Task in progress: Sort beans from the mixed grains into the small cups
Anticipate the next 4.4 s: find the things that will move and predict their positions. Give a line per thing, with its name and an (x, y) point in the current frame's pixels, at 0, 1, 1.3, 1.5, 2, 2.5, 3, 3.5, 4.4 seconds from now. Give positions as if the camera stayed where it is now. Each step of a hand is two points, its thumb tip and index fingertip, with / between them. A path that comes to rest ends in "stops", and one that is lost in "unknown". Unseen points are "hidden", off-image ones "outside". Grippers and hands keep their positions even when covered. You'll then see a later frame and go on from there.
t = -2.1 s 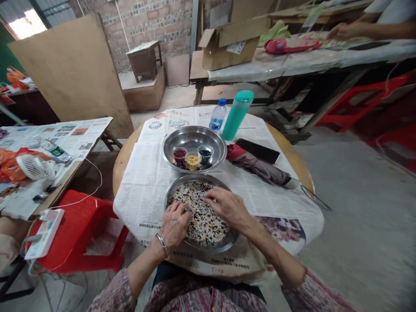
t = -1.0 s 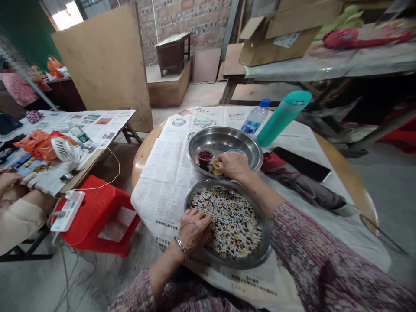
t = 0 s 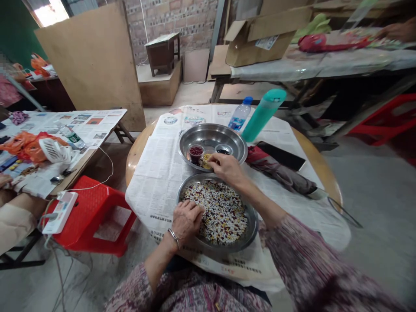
black bean: hidden hidden hidden hidden hidden hidden hidden (227, 165) (221, 149)
left hand: (204, 212)/(204, 214) (193, 212)/(192, 206) (193, 212)/(194, 207) (195, 213)/(197, 210) stops
right hand: (211, 163)/(207, 164) (189, 204)/(187, 200) (210, 212)/(204, 215) (209, 235)/(204, 241) (205, 210)/(201, 205) (225, 204)/(221, 201) (202, 213)/(198, 212) (229, 167)/(226, 166) (224, 149)/(223, 152)

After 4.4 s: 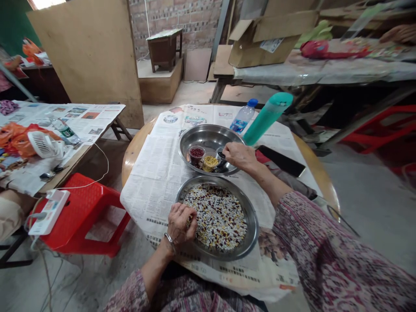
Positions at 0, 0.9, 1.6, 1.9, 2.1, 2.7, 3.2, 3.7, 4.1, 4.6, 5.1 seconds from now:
red bean: hidden hidden hidden hidden hidden hidden (215, 197) (208, 191) (196, 149) (193, 151) hidden
right hand: (225, 151)/(224, 154) (198, 198)/(197, 191) (208, 214)/(203, 212) (207, 237)/(199, 238) (215, 203)/(206, 196) (222, 215)/(213, 215) (217, 199)/(211, 197) (209, 190)/(207, 193) (198, 150)/(195, 150) (195, 153)/(194, 153) (198, 168)/(198, 171)

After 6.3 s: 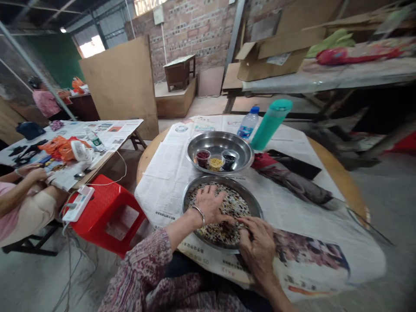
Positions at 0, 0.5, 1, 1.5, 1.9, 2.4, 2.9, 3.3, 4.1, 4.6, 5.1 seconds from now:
left hand: (234, 219)/(226, 194) (228, 227)/(228, 223) (213, 203)/(221, 202) (220, 208)/(227, 207) (239, 226)/(244, 223) (210, 206)/(212, 199) (226, 195)/(233, 194) (243, 228)/(250, 212) (222, 208)/(223, 201) (226, 224)/(230, 225) (220, 199)/(223, 195)
right hand: (245, 228)/(236, 221) (248, 225)/(240, 214) (249, 225)/(240, 214) (248, 224)/(240, 214) (251, 223)/(243, 212) (250, 222)/(243, 211) (249, 222)/(243, 212) (254, 223)/(248, 215) (250, 222)/(246, 215) stops

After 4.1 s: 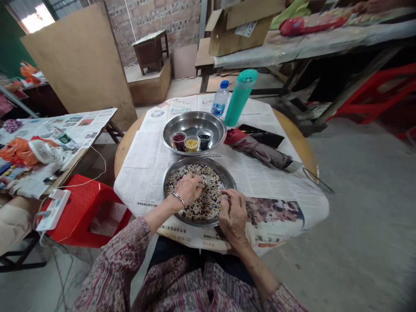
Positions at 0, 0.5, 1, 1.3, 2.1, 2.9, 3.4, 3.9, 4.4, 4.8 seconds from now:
left hand: (200, 189)/(201, 182) (204, 203)/(208, 203) (198, 181)/(201, 176) (194, 190)/(199, 193) (209, 193)/(214, 180) (195, 189)/(199, 178) (209, 196)/(215, 198) (189, 188)/(185, 184) (199, 181)/(207, 181) (219, 199)/(222, 190)

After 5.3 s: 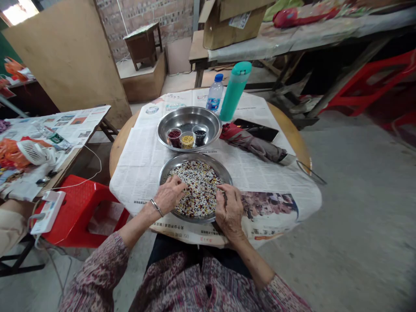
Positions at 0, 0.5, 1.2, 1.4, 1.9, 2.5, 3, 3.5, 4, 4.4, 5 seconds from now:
yellow bean: hidden hidden hidden hidden (188, 166) (184, 140) hidden hidden hidden hidden hidden
left hand: (185, 193)/(188, 190) (171, 192)/(175, 196) (172, 193)/(175, 196) (172, 193)/(175, 193) (174, 192)/(172, 199) (175, 192)/(177, 193) (174, 190)/(176, 193) (170, 189)/(172, 187) (170, 189)/(171, 185) (171, 189)/(172, 186) (172, 189)/(175, 186)
right hand: (220, 193)/(215, 187) (203, 198)/(201, 197) (189, 172)/(187, 168) (176, 192)/(172, 189) (189, 167)/(187, 167) (187, 141)/(185, 141) (185, 142)/(185, 146) (180, 181)/(180, 183) (178, 196)/(174, 196) (193, 207)/(190, 212) (173, 195)/(169, 192)

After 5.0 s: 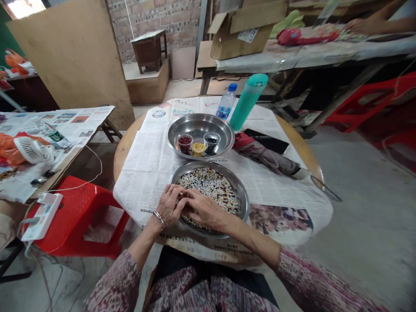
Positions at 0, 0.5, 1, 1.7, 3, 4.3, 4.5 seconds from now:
black bean: hidden (210, 175) (208, 141) (208, 141) hidden hidden hidden
left hand: (185, 198)/(188, 196) (189, 200)/(187, 207) (189, 200)/(185, 207) (189, 200)/(184, 207) (188, 202)/(187, 202) (186, 200)/(188, 192) (186, 200)/(186, 190)
right hand: (185, 205)/(180, 201) (213, 176)/(208, 177) (209, 141)/(208, 140) (210, 140)/(209, 142) (191, 205)/(186, 207) (187, 186)/(184, 178) (183, 208)/(177, 198)

